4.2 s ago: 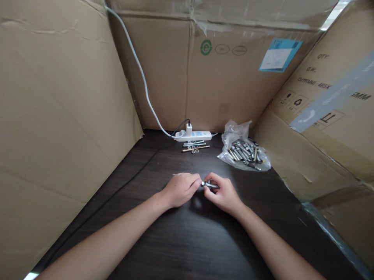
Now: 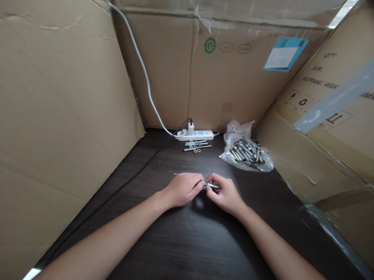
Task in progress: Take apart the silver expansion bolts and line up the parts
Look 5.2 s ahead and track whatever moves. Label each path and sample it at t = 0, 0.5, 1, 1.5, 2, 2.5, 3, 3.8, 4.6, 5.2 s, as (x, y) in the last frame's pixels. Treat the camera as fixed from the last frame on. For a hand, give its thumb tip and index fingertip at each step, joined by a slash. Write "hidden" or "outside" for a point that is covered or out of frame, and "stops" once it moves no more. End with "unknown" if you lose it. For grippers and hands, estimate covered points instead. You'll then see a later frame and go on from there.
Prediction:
silver hex nut: (204, 183) (204, 183) (204, 183) (204, 182) (200, 181) (194, 185) (194, 185) hidden hidden hidden
left hand: (203, 183)/(202, 188) (203, 188)/(206, 184) (203, 181)/(203, 182) (204, 188)/(204, 184) (200, 181)/(196, 185) (195, 187)/(194, 184) (194, 186)/(194, 184) (196, 185)/(202, 181) (196, 185)/(202, 183) (203, 189)/(206, 181)
right hand: (207, 189)/(208, 188) (207, 187)/(208, 187) (208, 187)/(208, 188) (207, 187)/(208, 187) (207, 187)/(208, 187) (206, 186)/(203, 183) (205, 187)/(200, 182) (209, 183)/(208, 181) (211, 180)/(212, 184) (211, 185)/(210, 187)

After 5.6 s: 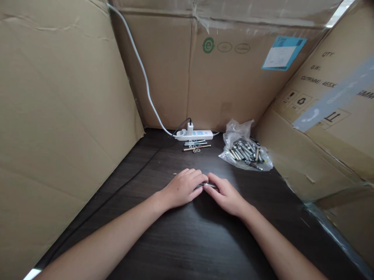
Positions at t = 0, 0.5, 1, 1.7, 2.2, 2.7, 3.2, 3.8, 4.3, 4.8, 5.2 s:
silver expansion bolt: (209, 185) (209, 182) (209, 177) (201, 154) (203, 153) stops
silver bolt sleeve: hidden hidden (201, 175) (192, 153) stops
silver hex nut: hidden hidden (193, 181) (193, 181) (193, 181) (193, 181) (193, 181) (193, 181) (193, 179) (195, 159) (193, 156)
left hand: (204, 188)/(206, 184) (202, 185)/(204, 182) (196, 174)/(195, 177) (187, 155)/(187, 154) stops
right hand: (205, 187)/(206, 189) (205, 183)/(206, 185) (211, 177)/(212, 183) (207, 153)/(205, 153) (211, 157)/(206, 155) (202, 194)/(193, 183) (203, 195)/(193, 185) (197, 195)/(190, 180) (194, 192)/(189, 178) (195, 166)/(191, 158) (201, 161)/(197, 152)

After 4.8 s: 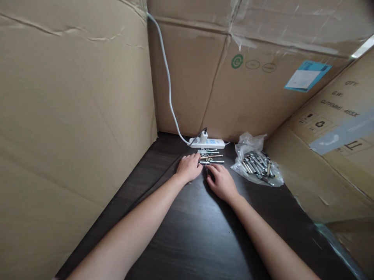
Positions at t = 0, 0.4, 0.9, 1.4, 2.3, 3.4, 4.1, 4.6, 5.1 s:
silver expansion bolt: hidden hidden (261, 166) (226, 181) (220, 192) (222, 188) stops
silver hex nut: hidden hidden hidden (219, 178) hidden (217, 185) stops
left hand: (199, 164)/(200, 160) (199, 163)/(200, 159) (200, 162)/(200, 159) (217, 183)/(219, 177) (215, 188)/(212, 195) (216, 189)/(217, 187) (216, 191)/(220, 188) (216, 182)/(214, 188) (216, 188)/(216, 190)
right hand: (209, 176)/(205, 166) (216, 171)/(212, 161) (258, 165)/(258, 162) (228, 186)/(224, 182) (217, 196)/(214, 193) (219, 192)/(216, 189) stops

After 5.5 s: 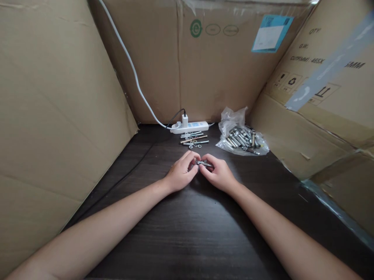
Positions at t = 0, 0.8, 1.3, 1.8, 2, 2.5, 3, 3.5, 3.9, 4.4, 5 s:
left hand: (197, 166)/(200, 163) (194, 160)/(196, 161) (197, 164)/(198, 165) (198, 161)/(196, 168) (196, 160)/(193, 169) (197, 162)/(196, 166) (196, 160)/(196, 163) (196, 167)/(199, 163) (197, 165)/(199, 164) (196, 159)/(195, 170) (197, 161)/(196, 167)

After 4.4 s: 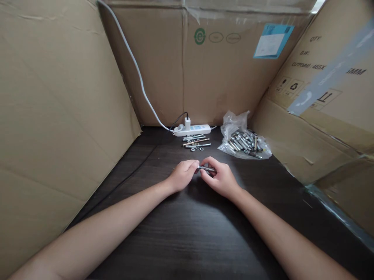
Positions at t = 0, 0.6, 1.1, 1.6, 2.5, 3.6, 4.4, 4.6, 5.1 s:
silver expansion bolt: (207, 169) (209, 167) (208, 165) (207, 165) (206, 166) (206, 168) (205, 167) (205, 165) (200, 152)
silver bolt sleeve: hidden hidden hidden hidden hidden (200, 167) (195, 165) (195, 163) (173, 145)
silver hex nut: (200, 165) (200, 165) (198, 163) (190, 171) (191, 171) (192, 172) hidden hidden hidden
left hand: (198, 161)/(197, 172) (200, 163)/(199, 169) (200, 162)/(194, 170) (198, 161)/(196, 167) (198, 160)/(199, 169) (198, 165)/(201, 167) (205, 165)/(201, 170) (202, 163)/(200, 168) (171, 145)/(171, 146)
right hand: (202, 172)/(202, 169) (203, 170)/(203, 168) (205, 168)/(205, 166) (202, 169)/(198, 164) (202, 169)/(198, 163) (201, 171)/(199, 164) (201, 172)/(200, 161) (202, 170)/(200, 161) (203, 154)/(201, 153)

